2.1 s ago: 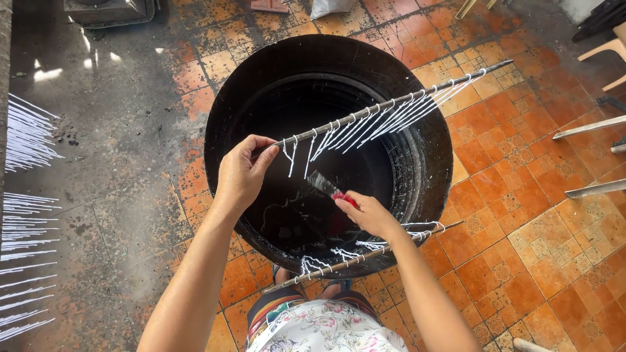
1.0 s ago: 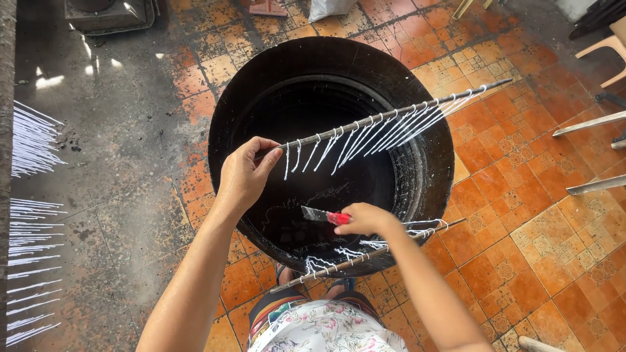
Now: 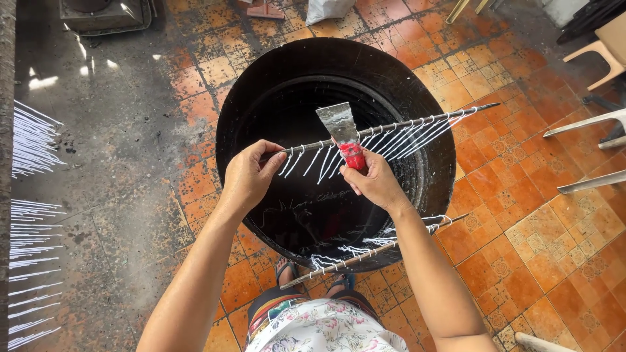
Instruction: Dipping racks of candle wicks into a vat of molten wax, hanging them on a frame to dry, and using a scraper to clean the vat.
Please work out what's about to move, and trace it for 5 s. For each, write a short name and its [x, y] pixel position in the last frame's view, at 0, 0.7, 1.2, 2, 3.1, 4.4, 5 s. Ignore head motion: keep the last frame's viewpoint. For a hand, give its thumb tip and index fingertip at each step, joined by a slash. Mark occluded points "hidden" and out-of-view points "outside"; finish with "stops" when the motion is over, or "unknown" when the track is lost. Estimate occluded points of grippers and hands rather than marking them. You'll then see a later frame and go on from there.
wooden rod with white candle wicks: [379, 130] [381, 130] [391, 118] [405, 100] outside outside outside
red-handled metal scraper: [348, 146] [347, 150] [354, 183] [389, 209] outside hidden outside
left hand: [283, 154]/[283, 153] [282, 154]/[282, 152] [285, 155]/[283, 152] [294, 190]/[289, 183] unknown
right hand: [341, 171]/[347, 172] [336, 171]/[343, 175] [351, 195]/[351, 203] [394, 223]/[405, 225] outside unknown

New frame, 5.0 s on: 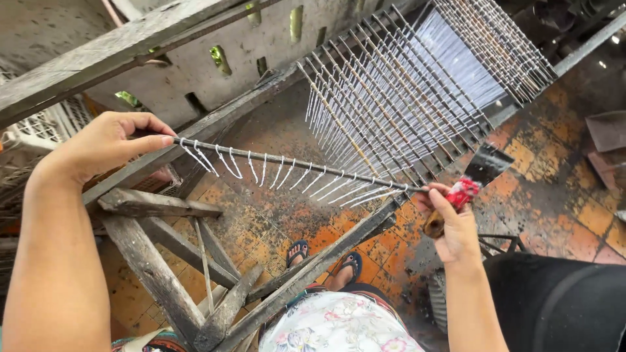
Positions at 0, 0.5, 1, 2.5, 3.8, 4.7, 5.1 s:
wooden rod with white candle wicks: [298, 164] [319, 153] [331, 140] [334, 135] stops
red-handled metal scraper: [467, 187] [422, 227] [416, 224] [290, 141] [297, 155] [318, 158] [549, 327]
left hand: [175, 141]/[175, 146] [255, 88]/[248, 78] [274, 76]/[283, 69] [286, 158]/[283, 152] [292, 169]/[290, 168] [323, 186]/[323, 183] [523, 331]/[518, 330]
right hand: [430, 195]/[431, 187] [400, 222]/[401, 224] [393, 216]/[396, 218] [348, 184]/[339, 182] [382, 192]/[374, 189] [421, 231]/[427, 230] [527, 319]/[508, 311]

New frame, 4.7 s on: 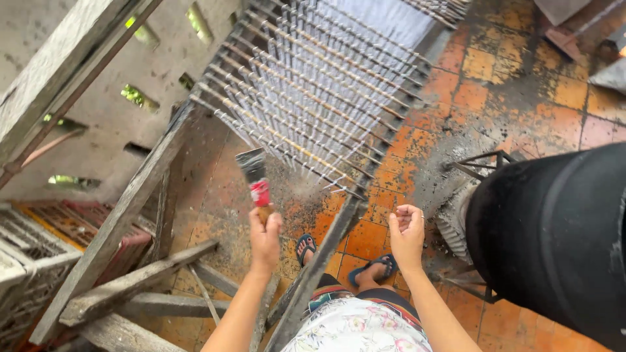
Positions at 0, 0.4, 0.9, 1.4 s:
red-handled metal scraper: [258, 188] [550, 267] outside outside
left hand: [275, 215]/[275, 210] [525, 282]/[520, 281] outside outside
right hand: [394, 216]/[399, 211] [525, 267]/[505, 265] outside outside

